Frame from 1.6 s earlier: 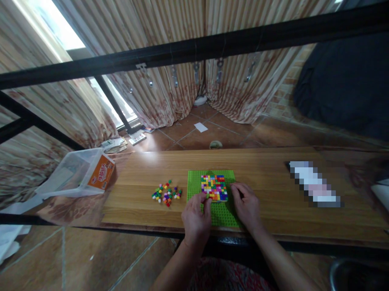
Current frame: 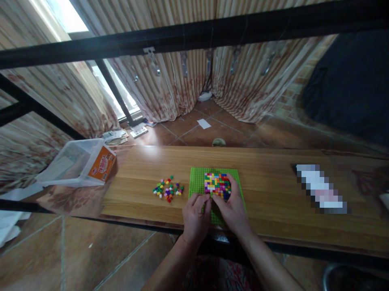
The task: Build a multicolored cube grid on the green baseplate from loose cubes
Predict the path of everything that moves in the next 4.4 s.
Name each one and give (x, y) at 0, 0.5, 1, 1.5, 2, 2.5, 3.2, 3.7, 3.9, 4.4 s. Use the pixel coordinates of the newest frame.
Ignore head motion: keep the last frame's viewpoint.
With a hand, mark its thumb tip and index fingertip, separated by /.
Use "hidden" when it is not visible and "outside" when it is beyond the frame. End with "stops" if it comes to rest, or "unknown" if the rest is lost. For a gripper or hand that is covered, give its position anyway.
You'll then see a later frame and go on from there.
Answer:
small yellow cube: hidden hidden hidden hidden hidden hidden (157, 193) (207, 194) (208, 194) (211, 195)
left hand: (209, 199)/(212, 199) (209, 200)/(212, 201) (209, 200)/(212, 200) (210, 200)/(213, 201) (204, 201)/(206, 196) (156, 187)/(159, 184) (165, 188)/(166, 186) (207, 200)/(208, 195) stops
right hand: (215, 194)/(228, 174) (215, 193)/(227, 175) (214, 190)/(227, 175) (217, 189)/(227, 175) (224, 192)/(230, 178) (233, 196)/(232, 189) stops

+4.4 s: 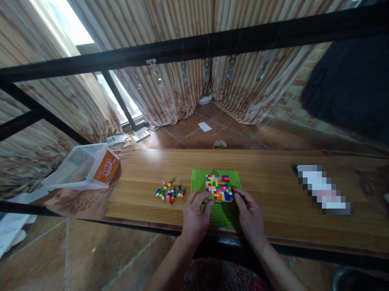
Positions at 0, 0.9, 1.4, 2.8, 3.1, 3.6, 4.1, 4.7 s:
small red cube: (171, 201) (171, 201) (171, 201) (171, 201) (171, 201) (170, 203) (183, 191) (202, 193)
left hand: (211, 202)/(212, 197) (207, 199)/(208, 191) (205, 201)/(209, 194) (193, 214)/(196, 206) (173, 212)/(173, 210) (174, 203)/(172, 204) (183, 196)/(185, 195) (200, 196)/(204, 194)
right hand: (237, 195)/(233, 190) (215, 206)/(209, 196) (211, 204)/(208, 193) (231, 211)/(227, 199) (248, 205)/(245, 197) (246, 205)/(244, 199) (245, 204)/(242, 199) (243, 205)/(239, 199)

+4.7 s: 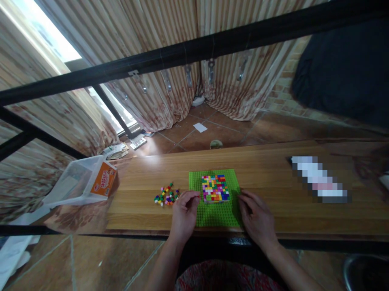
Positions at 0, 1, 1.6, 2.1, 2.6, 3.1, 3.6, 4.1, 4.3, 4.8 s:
small dark blue cube: hidden hidden hidden hidden hidden hidden hidden (189, 199) (200, 200) (205, 197)
left hand: (198, 199)/(202, 196) (203, 199)/(202, 188) (203, 197)/(200, 184) (204, 193)/(201, 187) (205, 193)/(201, 187) (175, 203)/(175, 198) (176, 199)/(179, 196) (187, 203)/(192, 201) (199, 206)/(203, 205) (204, 203)/(207, 203)

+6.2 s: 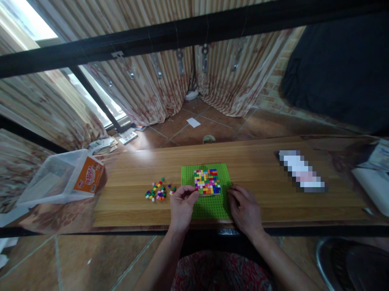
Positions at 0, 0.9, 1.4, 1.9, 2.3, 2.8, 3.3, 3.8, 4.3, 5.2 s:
left hand: (200, 193)/(196, 191) (198, 188)/(196, 187) (196, 173)/(196, 166) (198, 177)/(196, 168) (172, 199)/(174, 193) (171, 193)/(174, 193) (188, 183)/(191, 182) (191, 172)/(196, 171) (194, 173)/(199, 171) (194, 173)/(199, 172)
right hand: (231, 196)/(227, 193) (230, 198)/(227, 194) (216, 170)/(214, 164) (212, 171)/(208, 168) (212, 172)/(209, 169) (211, 171)/(208, 169) (244, 175)/(241, 173) (237, 177)/(235, 175) stops

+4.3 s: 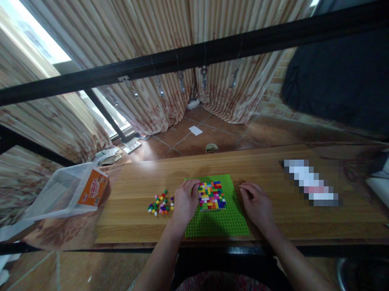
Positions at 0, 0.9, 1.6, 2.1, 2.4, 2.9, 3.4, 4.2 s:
small purple cube: (172, 198) (172, 198) (172, 198) (172, 198) (172, 198) (179, 198) (187, 197) (201, 189)
left hand: (197, 186)/(202, 184) (198, 186)/(203, 185) (199, 183)/(203, 183) (201, 186)/(206, 187) (197, 190)/(202, 188) (170, 200)/(175, 201) (185, 200)/(190, 198) (199, 192)/(205, 189)

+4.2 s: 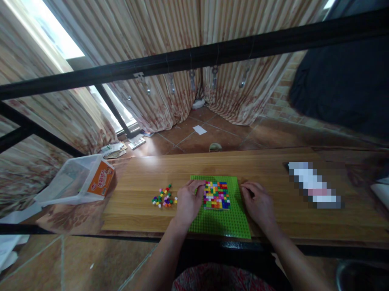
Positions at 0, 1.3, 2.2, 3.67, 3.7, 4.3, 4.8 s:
left hand: (203, 187)/(208, 184) (204, 182)/(208, 179) (205, 181)/(210, 182) (204, 179)/(211, 182) (203, 179)/(211, 182) (204, 181)/(211, 183) (150, 190)/(153, 186)
right hand: (244, 188)/(240, 188) (244, 188)/(240, 188) (244, 188)/(241, 188) (244, 188)/(240, 188) (244, 188)/(240, 188) (244, 189)/(241, 188) (195, 209)/(189, 207)

